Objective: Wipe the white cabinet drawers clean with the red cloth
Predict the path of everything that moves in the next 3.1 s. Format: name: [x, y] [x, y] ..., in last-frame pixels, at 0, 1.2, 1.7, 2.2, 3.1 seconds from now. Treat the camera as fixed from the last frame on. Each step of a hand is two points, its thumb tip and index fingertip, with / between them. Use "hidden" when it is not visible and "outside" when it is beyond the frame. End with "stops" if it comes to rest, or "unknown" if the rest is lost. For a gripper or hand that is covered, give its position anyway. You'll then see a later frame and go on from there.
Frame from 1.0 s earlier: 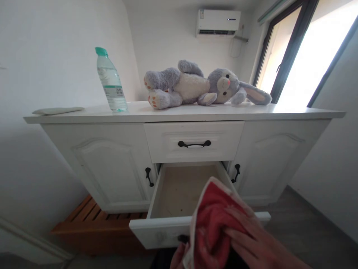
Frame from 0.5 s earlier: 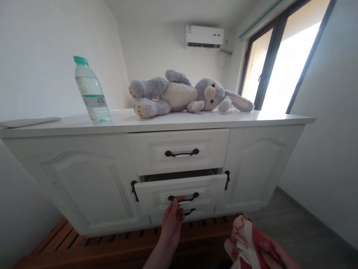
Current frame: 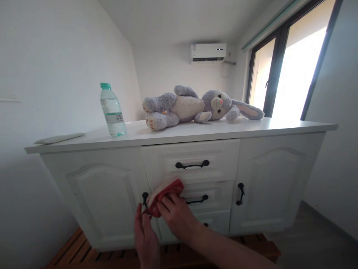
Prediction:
red cloth with pale trim: [166, 194] [221, 207] [206, 200] [190, 192] [176, 208]
left hand: [144, 210]/[138, 203] [221, 227]/[215, 213] [155, 216]/[154, 203] [192, 207]/[189, 194] [177, 224]/[176, 209]
right hand: [162, 212]/[157, 203] [213, 215]/[208, 211] unknown

